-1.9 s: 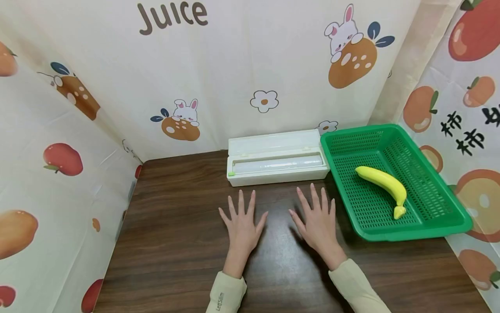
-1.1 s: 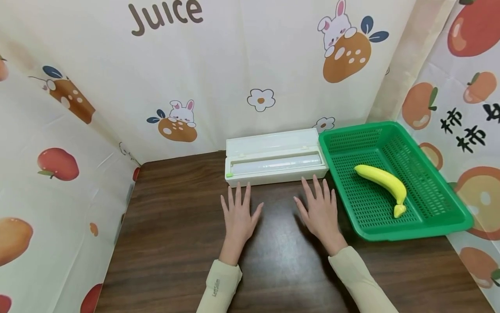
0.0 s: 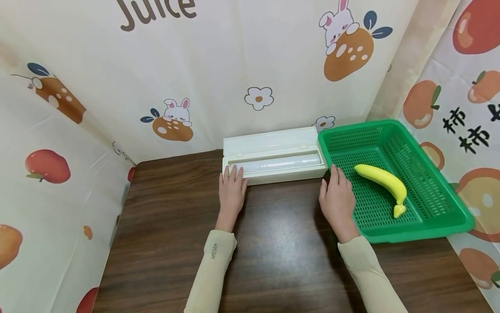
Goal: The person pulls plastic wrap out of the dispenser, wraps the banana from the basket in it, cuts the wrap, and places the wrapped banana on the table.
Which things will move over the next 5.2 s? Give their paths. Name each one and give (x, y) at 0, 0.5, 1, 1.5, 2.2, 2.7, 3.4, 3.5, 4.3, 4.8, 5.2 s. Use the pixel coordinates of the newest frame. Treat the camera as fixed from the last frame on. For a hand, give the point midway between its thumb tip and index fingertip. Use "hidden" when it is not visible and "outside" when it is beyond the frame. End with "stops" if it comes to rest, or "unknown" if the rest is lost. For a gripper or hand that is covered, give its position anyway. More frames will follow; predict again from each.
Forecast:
white plastic wrap dispenser: (273, 158) (274, 159) (266, 160) (259, 161) stops
left hand: (246, 173) (245, 174) (238, 176) (231, 178) (228, 180) (222, 178) (225, 179) (225, 179) (225, 179) (226, 179) (229, 176)
right hand: (331, 172) (336, 178) (335, 178) (331, 175) (323, 170) (299, 164) (294, 164) (293, 164) (295, 168) (295, 165) (295, 162)

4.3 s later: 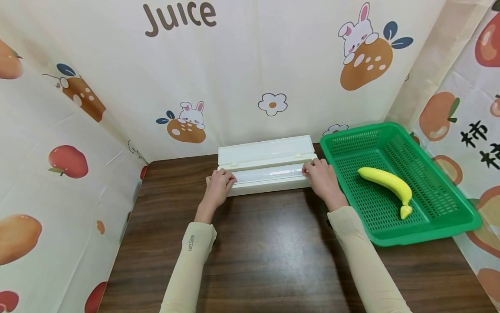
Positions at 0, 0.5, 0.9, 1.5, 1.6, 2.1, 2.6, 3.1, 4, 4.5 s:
left hand: (236, 182) (237, 182) (240, 179) (232, 178) (231, 178) (230, 177) (229, 179) stops

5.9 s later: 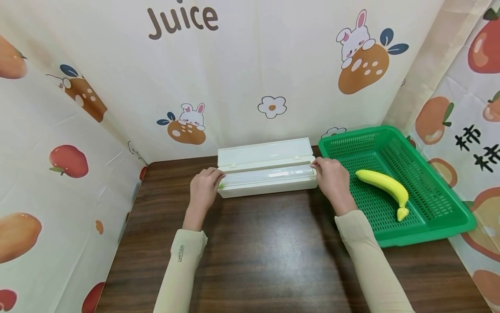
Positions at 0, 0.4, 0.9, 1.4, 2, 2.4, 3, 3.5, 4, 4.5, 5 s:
left hand: (223, 175) (223, 174) (222, 174) (221, 172) (220, 171) (219, 171) (218, 170) (217, 169) stops
right hand: (314, 165) (315, 164) (315, 163) (316, 162) (317, 161) (317, 160) (318, 159) (319, 158) stops

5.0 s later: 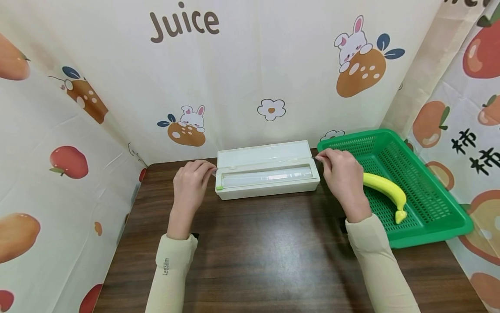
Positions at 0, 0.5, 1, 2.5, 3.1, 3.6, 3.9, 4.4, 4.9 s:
left hand: (214, 168) (213, 168) (212, 167) (208, 163) (206, 161) (203, 159) (202, 158) (200, 156) (198, 153)
right hand: (320, 157) (320, 156) (321, 155) (327, 150) (329, 148) (331, 145) (332, 143) (334, 140) (336, 137)

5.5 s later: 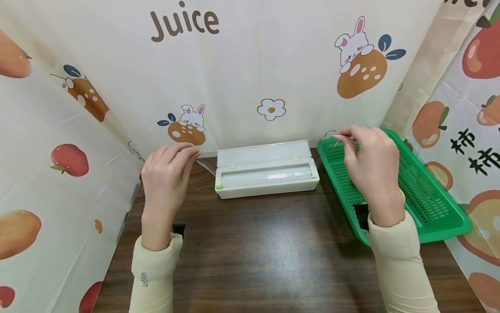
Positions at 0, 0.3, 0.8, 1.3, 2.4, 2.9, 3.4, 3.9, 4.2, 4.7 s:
clear plastic wrap sheet: (266, 161) (266, 163) (269, 180) (271, 200) (276, 229) (276, 231) (275, 232) stops
left hand: (197, 151) (195, 155) (199, 183) (202, 225) (220, 278) (231, 279) (234, 288) (232, 282) stops
right hand: (338, 134) (341, 137) (347, 170) (353, 212) (343, 269) (332, 272) (329, 276) (325, 274) (325, 277) (325, 279)

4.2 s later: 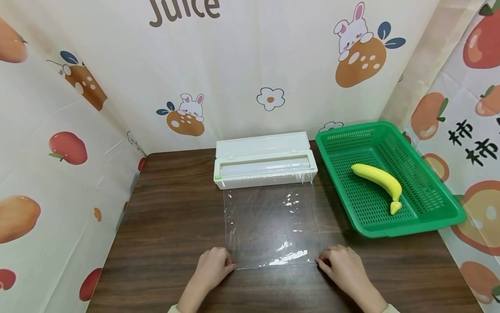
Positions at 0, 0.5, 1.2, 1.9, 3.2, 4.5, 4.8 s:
left hand: (232, 271) (232, 270) (215, 205) (207, 175) (214, 174) stops
right hand: (321, 266) (321, 268) (341, 234) (396, 187) (405, 174) (393, 181) (393, 182)

